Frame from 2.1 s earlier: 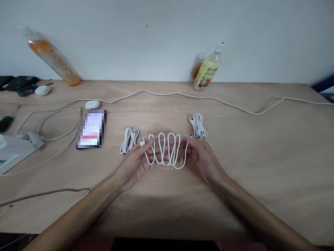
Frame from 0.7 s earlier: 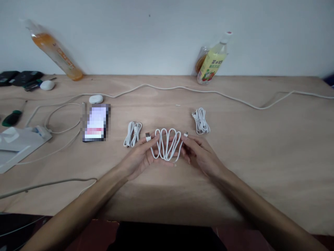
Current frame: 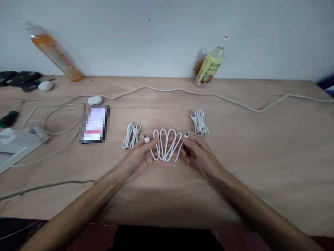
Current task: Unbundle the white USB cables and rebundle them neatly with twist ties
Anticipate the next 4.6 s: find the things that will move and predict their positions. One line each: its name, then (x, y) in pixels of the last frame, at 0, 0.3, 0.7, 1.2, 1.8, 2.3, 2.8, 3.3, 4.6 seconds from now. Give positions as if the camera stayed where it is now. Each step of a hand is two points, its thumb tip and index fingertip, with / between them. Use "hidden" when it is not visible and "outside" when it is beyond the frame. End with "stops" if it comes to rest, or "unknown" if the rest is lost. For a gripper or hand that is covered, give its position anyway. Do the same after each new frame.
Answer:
white USB cable: (166, 145) (167, 146) (167, 145) (167, 146) (167, 147) (165, 143) (165, 144) (166, 146) (176, 158)
left hand: (159, 138)/(169, 132) (161, 140)/(172, 136) (173, 152)/(177, 140) (176, 162)/(178, 142) (176, 163)/(180, 149) (177, 159)/(180, 144) (174, 160)/(178, 146) (174, 161)/(177, 153) (190, 179)/(188, 171)
right hand: (177, 135)/(182, 153) (178, 135)/(185, 155) (177, 135)/(181, 155) (178, 135)/(174, 151) (178, 136)/(171, 149) (178, 135)/(172, 145) (176, 138)/(169, 146) (176, 138)/(168, 146) (162, 155)/(155, 152)

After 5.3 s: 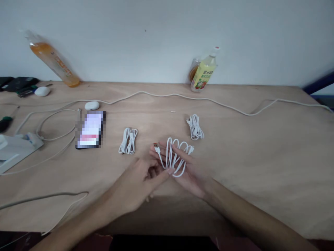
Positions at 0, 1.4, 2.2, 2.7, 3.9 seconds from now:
white USB cable: (175, 157) (173, 149) (181, 154) (175, 161) (171, 156)
left hand: (175, 168)/(166, 181) (162, 168)/(174, 156) (176, 169)/(175, 163) (169, 147)/(170, 147) (166, 147)/(170, 147)
right hand: (170, 144)/(157, 145) (189, 144)/(163, 146) (172, 145)/(159, 150) (163, 153)/(150, 152) (172, 145)/(166, 137)

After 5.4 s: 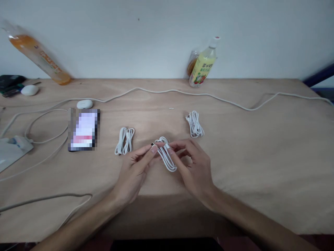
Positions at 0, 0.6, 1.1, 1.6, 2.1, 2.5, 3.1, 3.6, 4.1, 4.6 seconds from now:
white USB cable: (166, 155) (168, 157) (167, 159) (168, 162) (167, 164) stops
left hand: (161, 146)/(165, 140) (161, 146)/(165, 142) (164, 145)/(166, 143) (164, 146)/(167, 147) (162, 148)/(166, 147) (165, 150)/(170, 151) (165, 152)/(169, 153) (164, 150)/(170, 149) stops
right hand: (170, 150)/(168, 148) (170, 147)/(170, 149) (169, 147)/(169, 150) (167, 153)/(170, 149) (165, 155)/(170, 155) (165, 156)/(169, 153) (164, 156)/(167, 152) (166, 151)/(164, 147) stops

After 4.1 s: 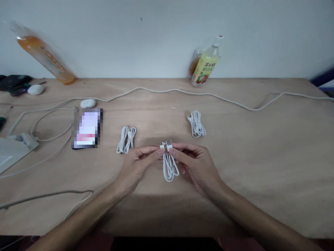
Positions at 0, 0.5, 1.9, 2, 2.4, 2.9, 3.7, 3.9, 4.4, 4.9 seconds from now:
white USB cable: (169, 163) (169, 163) (169, 162) (169, 162) (169, 162) (169, 162) (159, 154) (157, 157) (159, 160) (158, 169)
left hand: (168, 151)/(171, 149) (167, 150)/(171, 148) (168, 151)/(171, 148) (168, 150)/(172, 148) (168, 149)/(172, 148) (168, 148)/(173, 147) (160, 140)/(160, 147) (160, 141)/(160, 149) (165, 149)/(172, 139) (165, 158)/(164, 160)
right hand: (167, 149)/(166, 148) (168, 149)/(167, 147) (167, 150)/(166, 147) (167, 150)/(166, 147) (167, 149)/(166, 147) (167, 150)/(166, 148) (164, 155)/(167, 156) (162, 160)/(164, 158) (163, 164)/(163, 163) (163, 167)/(160, 153)

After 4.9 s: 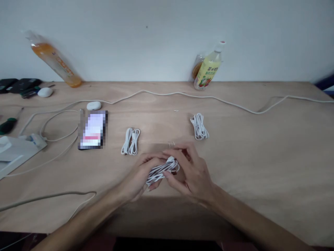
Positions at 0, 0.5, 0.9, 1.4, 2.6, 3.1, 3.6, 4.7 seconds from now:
white USB cable: (162, 170) (167, 177) (165, 182) (169, 171) (173, 166) stops
left hand: (169, 160)/(168, 162) (171, 155)/(174, 161) (169, 154)/(175, 153) (169, 162)/(166, 180) (171, 165)/(175, 170) (176, 165)/(170, 170) (172, 166)/(174, 174) (174, 162)/(177, 171)
right hand: (166, 169)/(164, 154) (168, 170)/(166, 166) (161, 178)/(166, 181) (173, 162)/(171, 173) (179, 155)/(179, 172) (175, 153)/(180, 173) (176, 154)/(178, 170) (179, 153)/(180, 169)

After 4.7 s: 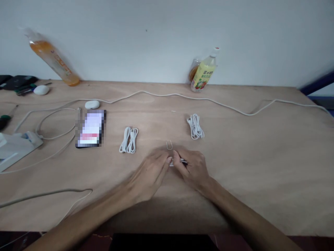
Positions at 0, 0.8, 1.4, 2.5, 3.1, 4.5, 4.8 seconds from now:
white USB cable: (172, 162) (174, 163) (176, 162) (174, 163) (177, 156) (177, 161) (176, 160)
left hand: (171, 159)/(174, 168) (173, 164)/(176, 164) (173, 160)/(173, 156) unknown
right hand: (175, 152)/(177, 167) (179, 149)/(181, 168) (174, 147)/(184, 166) (178, 149)/(182, 170) (182, 142)/(191, 161) (167, 156)/(178, 171) (166, 153)/(179, 169)

